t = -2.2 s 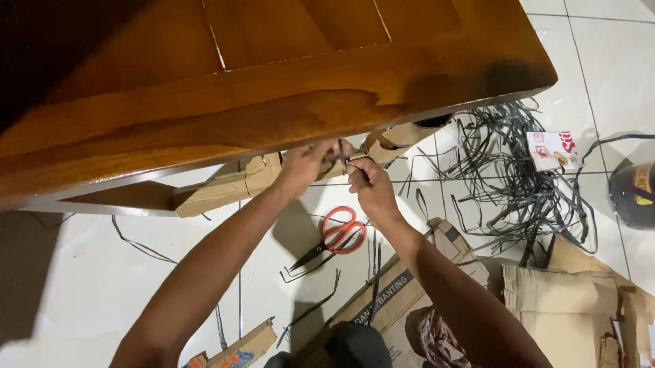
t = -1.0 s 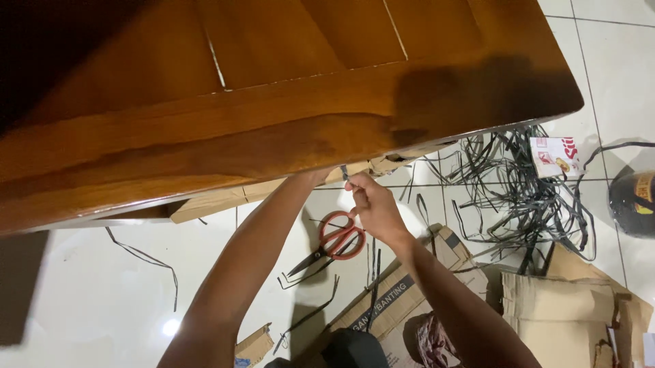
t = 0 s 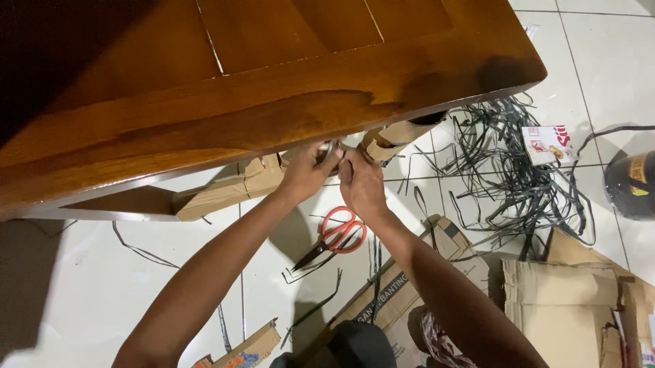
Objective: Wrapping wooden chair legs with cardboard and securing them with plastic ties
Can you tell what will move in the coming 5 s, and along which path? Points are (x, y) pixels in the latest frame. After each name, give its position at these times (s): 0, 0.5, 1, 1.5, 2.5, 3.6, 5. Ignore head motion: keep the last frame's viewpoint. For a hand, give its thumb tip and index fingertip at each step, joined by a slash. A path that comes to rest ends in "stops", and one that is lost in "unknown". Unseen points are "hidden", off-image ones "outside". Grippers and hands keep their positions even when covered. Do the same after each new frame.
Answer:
left hand: (335, 154)/(341, 137) (332, 156)/(327, 149) (337, 157)/(327, 154) (333, 158)/(330, 157) (333, 161)/(336, 160) (341, 152)/(334, 161) (312, 181)/(312, 171)
right hand: (344, 154)/(342, 160) (344, 159)/(350, 169) (346, 158)/(346, 157) (347, 163)/(349, 168) (346, 158)/(342, 166) (352, 181)/(351, 180) (332, 155)/(334, 153)

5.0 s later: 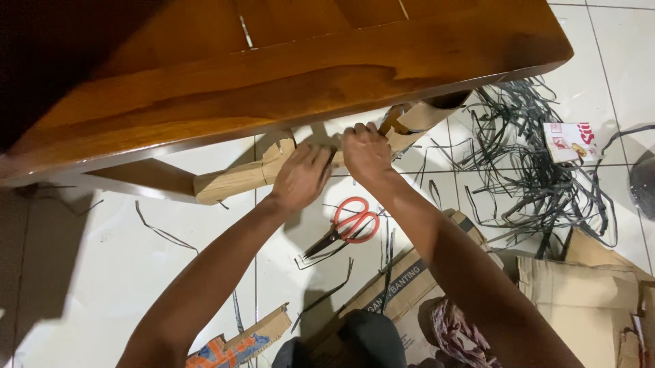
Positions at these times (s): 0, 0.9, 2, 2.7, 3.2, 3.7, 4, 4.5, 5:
black plastic tie: (423, 169) (423, 169) (423, 169) (423, 169) (423, 169) (423, 169) (420, 177) (328, 208) (318, 211)
left hand: (329, 165)/(329, 155) (325, 160)/(312, 160) (277, 179)/(271, 169) (245, 179)/(237, 185) (250, 182)/(243, 179) (335, 215)/(336, 210) (346, 221)/(338, 224) (331, 198)/(343, 209) (321, 212)/(331, 231)
right hand: (349, 142)/(351, 139) (327, 147)/(342, 145) (358, 203)/(359, 207) (307, 182)/(301, 151) (310, 171)/(306, 148) (404, 189)/(409, 177) (414, 195)/(415, 188) (336, 261)/(327, 251) (321, 218)/(320, 213)

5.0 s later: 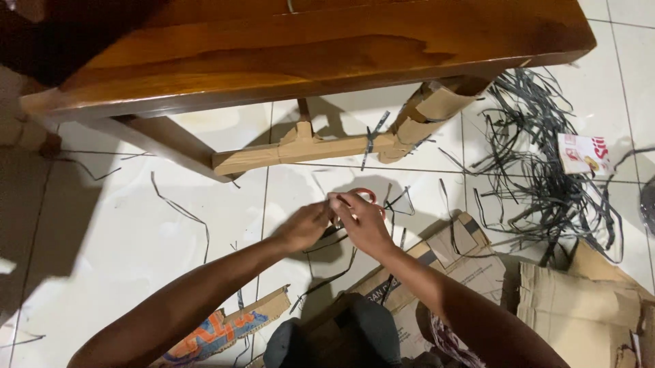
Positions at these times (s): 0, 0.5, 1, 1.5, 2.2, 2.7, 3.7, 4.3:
black plastic tie: (327, 196) (327, 200) (326, 165) (331, 163) (337, 164) (340, 164) (326, 161) (324, 158)
left hand: (331, 198)/(339, 217) (315, 191)/(313, 180) (320, 133)/(324, 129) (331, 131)/(316, 152) (331, 130)/(321, 140) (333, 140)/(323, 149) (322, 137)/(321, 142) (326, 137)/(327, 140)
right hand: (331, 203)/(329, 198) (339, 193)/(333, 197) (330, 159)/(331, 160) (331, 152)/(333, 152) (339, 152)/(339, 153) (337, 154)/(341, 152) (326, 162)/(329, 162) (328, 167)/(324, 170)

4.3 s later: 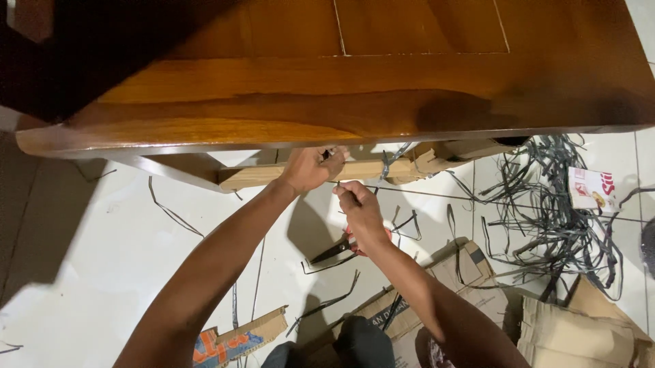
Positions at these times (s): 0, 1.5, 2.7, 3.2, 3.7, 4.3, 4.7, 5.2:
black plastic tie: (338, 181) (342, 161) (342, 176) (342, 174) (341, 174) (342, 178) (352, 179) (347, 184)
left hand: (342, 159)/(342, 161) (337, 167)/(346, 162) (343, 159)/(339, 165) (341, 155)/(336, 166) (340, 158)/(342, 162) (341, 165)/(342, 170) (349, 175)/(349, 175) (348, 175)/(347, 174)
right hand: (341, 189)/(336, 192) (346, 144)/(352, 144) (340, 184)/(333, 190) (344, 187)/(337, 196) (338, 190)/(337, 196) (345, 199)/(337, 201) (353, 196)/(348, 191) (344, 193)/(343, 192)

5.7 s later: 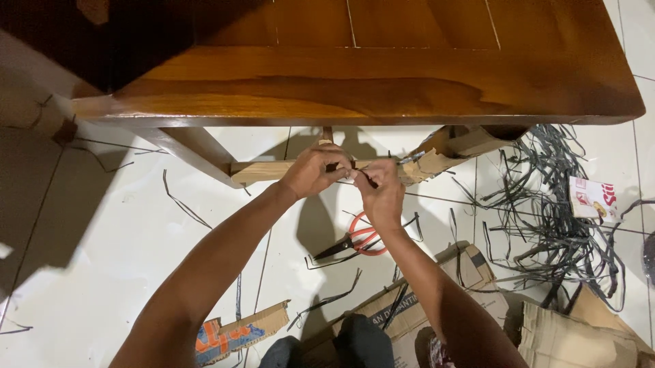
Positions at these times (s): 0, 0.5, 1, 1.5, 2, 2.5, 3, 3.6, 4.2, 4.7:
left hand: (350, 170)/(353, 170) (346, 163)/(350, 163) (351, 170)/(348, 163) (341, 161)/(338, 165) (346, 158)/(342, 160) (349, 153)/(346, 152) (351, 155)/(351, 156) (350, 156)/(351, 156) (350, 155)/(353, 154) (331, 178)/(333, 169)
right hand: (356, 172)/(365, 169) (355, 171)/(352, 167) (357, 173)/(351, 172) (355, 176)/(353, 177) (352, 186)/(349, 180) (350, 182)/(347, 178) (357, 189)/(353, 185) (353, 176)/(352, 171) (352, 176)/(348, 176) (351, 176)/(347, 177)

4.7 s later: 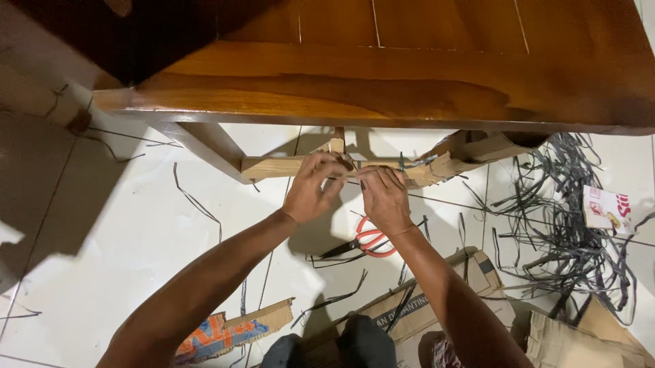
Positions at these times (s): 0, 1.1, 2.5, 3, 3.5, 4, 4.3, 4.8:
left hand: (341, 179)/(344, 170) (358, 163)/(357, 164) (353, 171)/(350, 172) stops
right hand: (361, 178)/(357, 179) (363, 180)/(360, 180) (362, 169)/(367, 167) (359, 175)/(357, 171) (363, 174)/(361, 170) stops

